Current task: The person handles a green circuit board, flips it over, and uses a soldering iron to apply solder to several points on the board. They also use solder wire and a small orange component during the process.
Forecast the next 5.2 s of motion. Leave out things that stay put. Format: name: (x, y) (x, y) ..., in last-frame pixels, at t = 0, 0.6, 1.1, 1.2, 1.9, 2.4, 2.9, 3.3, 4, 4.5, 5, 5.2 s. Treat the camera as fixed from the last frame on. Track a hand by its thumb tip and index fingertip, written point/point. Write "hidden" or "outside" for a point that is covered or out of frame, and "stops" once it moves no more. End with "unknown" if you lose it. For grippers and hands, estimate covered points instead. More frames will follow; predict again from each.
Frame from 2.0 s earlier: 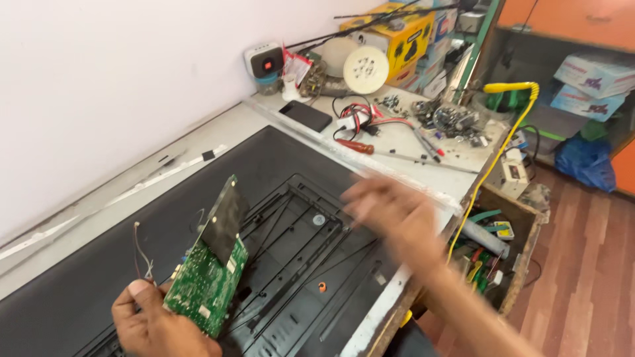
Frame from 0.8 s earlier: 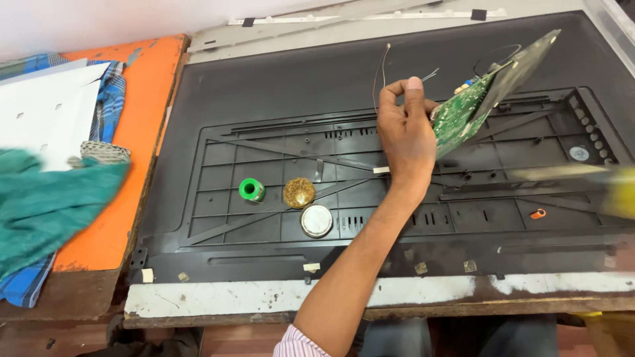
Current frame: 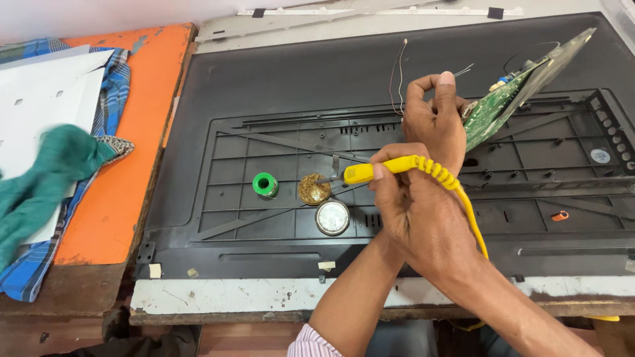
green circuit board: (511, 96) (500, 101) (514, 96) (515, 96) (518, 95) (518, 93) (518, 95) (525, 96) (553, 99) (567, 94) stops
yellow soldering iron: (365, 173) outside outside (633, 203) (622, 193) outside (623, 190) (620, 190) outside outside outside outside
small component with wire leads: (458, 73) (443, 76) (462, 68) hidden hidden hidden hidden hidden (502, 79) (515, 81) stops
left hand: (392, 148)/(394, 153) (435, 75)/(440, 83) (452, 73)/(456, 82) (454, 72)/(458, 81) (454, 72)/(463, 81) (454, 72)/(464, 81) (453, 73)/(463, 83) (462, 75)/(469, 83) (494, 82)/(491, 90) (506, 84)/(502, 93) stops
right hand: (376, 173)/(380, 161) outside (630, 241)/(613, 223) (620, 238)/(605, 216) (604, 222)/(592, 203) (615, 222)/(604, 203) (601, 221)/(593, 203) (599, 221)/(591, 201) outside/(613, 205) outside/(627, 208) outside/(629, 207) outside/(631, 208)

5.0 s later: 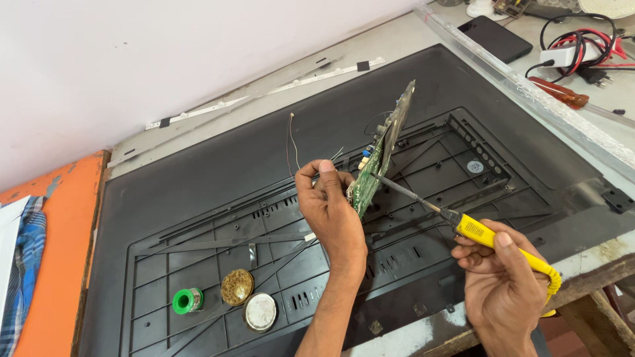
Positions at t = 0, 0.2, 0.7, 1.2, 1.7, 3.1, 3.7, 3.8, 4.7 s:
green circuit board: (380, 157) (381, 157) (378, 157) (384, 153) (397, 161) (378, 156) (382, 154) (383, 154) (378, 153)
yellow soldering iron: (472, 228) (473, 228) (472, 229) (482, 225) (531, 218) (538, 215) (535, 214) (536, 214) (541, 214)
small component with wire leads: (334, 157) (333, 157) (332, 157) (341, 158) hidden (369, 181) (370, 181) (371, 180) hidden
left hand: (326, 164)/(332, 167) (325, 164)/(331, 167) (324, 165)/(330, 167) (334, 164)/(339, 169) (371, 176)/(372, 178) (358, 177)/(367, 171) (359, 177)/(369, 170) (359, 177)/(368, 170) (362, 169)/(368, 170)
right hand: (508, 238)/(484, 227) (509, 239)/(485, 228) (507, 239)/(483, 228) (517, 232)/(492, 224) (563, 224)/(535, 220) (567, 220)/(540, 213) (568, 217)/(538, 212) (569, 216)/(539, 212) (572, 220)/(546, 213)

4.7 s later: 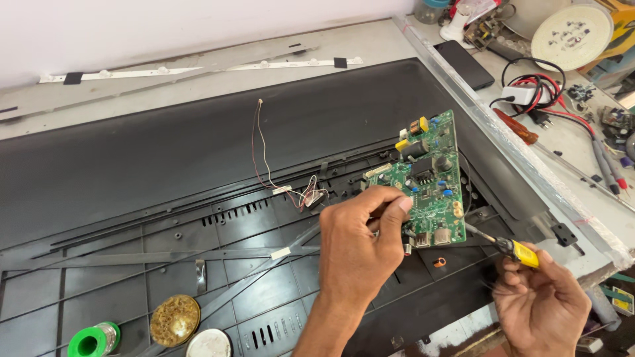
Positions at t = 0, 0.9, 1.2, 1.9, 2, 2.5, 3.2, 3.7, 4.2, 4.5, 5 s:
green circuit board: (427, 182) (421, 183) (421, 183) (420, 181) (420, 181) (423, 190) (401, 160) (385, 171) (389, 172) (412, 170) (402, 166)
yellow soldering iron: (521, 253) (522, 252) (521, 253) (520, 253) (520, 253) (517, 254) (482, 241) (471, 236) (476, 237) (489, 242) (499, 246)
left hand: (403, 199)/(407, 200) (406, 194)/(408, 192) (407, 194)/(410, 193) (409, 194)/(409, 188) (411, 192)/(410, 186) (406, 194)/(404, 192) (359, 166)/(368, 165) (344, 163)/(354, 161) (352, 164)/(359, 164) (378, 175)/(380, 172) (378, 176)/(385, 169)
right hand: (548, 262)/(526, 252) (547, 265)/(524, 258) (547, 266)/(524, 258) (546, 264)/(523, 257) (546, 263)/(522, 256) (543, 265)/(520, 257) (514, 253)/(492, 244) (505, 247)/(484, 234) (509, 246)/(486, 236) (522, 251)/(497, 240) (525, 259)/(503, 248)

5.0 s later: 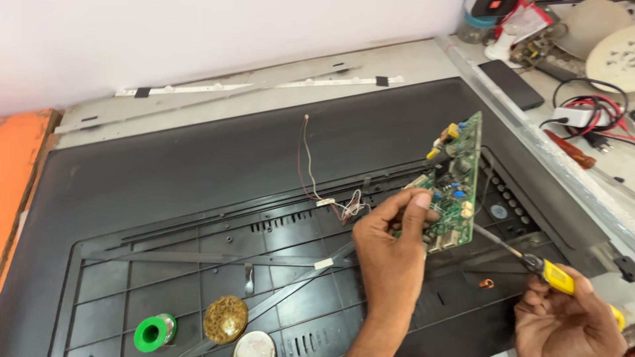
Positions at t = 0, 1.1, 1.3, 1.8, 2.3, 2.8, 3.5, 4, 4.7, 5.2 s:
green circuit board: (449, 186) (412, 189) (411, 188) (412, 188) (452, 183) (435, 184) (416, 184) stops
yellow soldering iron: (554, 276) (507, 261) (505, 260) (506, 259) (557, 268) (570, 262) (593, 260) stops
left hand: (424, 196)/(430, 189) (373, 182)/(390, 181) (372, 182)/(389, 181) (376, 183)/(392, 183) (421, 195)/(428, 189) (419, 196)/(421, 194) (409, 191)/(411, 192) stops
right hand: (585, 291)/(558, 278) (547, 276)/(522, 261) (545, 275)/(520, 260) (549, 273)/(521, 259) (592, 278)/(562, 269) (600, 270)/(575, 261) (616, 270)/(594, 266) (617, 266)/(594, 266) (617, 270)/(596, 267) (613, 267)/(589, 262)

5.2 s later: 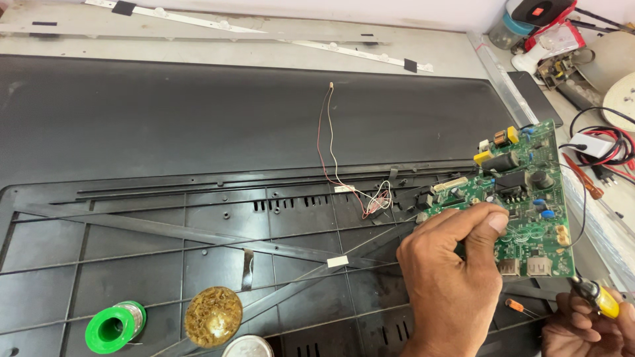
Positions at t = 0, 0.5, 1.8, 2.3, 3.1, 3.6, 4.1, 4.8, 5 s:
green circuit board: (516, 203) (526, 197) (547, 184) (533, 185) (520, 182) (515, 182) (509, 183) (519, 181) (518, 181)
yellow soldering iron: (603, 299) (596, 298) (569, 288) (559, 278) (559, 277) (564, 279) (570, 278) (566, 278) (562, 283)
left hand: (498, 212)/(502, 210) (534, 238)/(516, 211) (543, 258)/(539, 189) (540, 229)/(527, 172) (528, 222)/(519, 176) (523, 221)/(516, 184) (524, 221)/(498, 186) (530, 218)/(516, 186) (530, 220)/(518, 188)
right hand: (617, 309)/(594, 300) (620, 309)/(595, 298) (601, 304)/(571, 287) (601, 298)/(572, 280) (605, 297)/(574, 276) (606, 300)/(578, 276) (608, 298)/(582, 273) (606, 296)/(579, 275) (612, 309)/(580, 288)

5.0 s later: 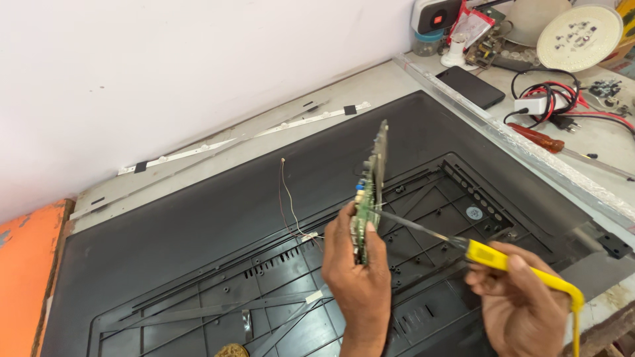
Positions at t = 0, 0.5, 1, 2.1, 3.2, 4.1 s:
green circuit board: (370, 196) (416, 203) (418, 210) (381, 229) (395, 279) (395, 279)
yellow soldering iron: (482, 254) (582, 258) (581, 261) (585, 256) hidden outside
left hand: (372, 226)/(361, 205) (425, 257)/(407, 222) (433, 266)/(414, 227) (357, 242)/(356, 232) outside outside
right hand: (526, 264)/(501, 253) (609, 287)/(589, 271) stops

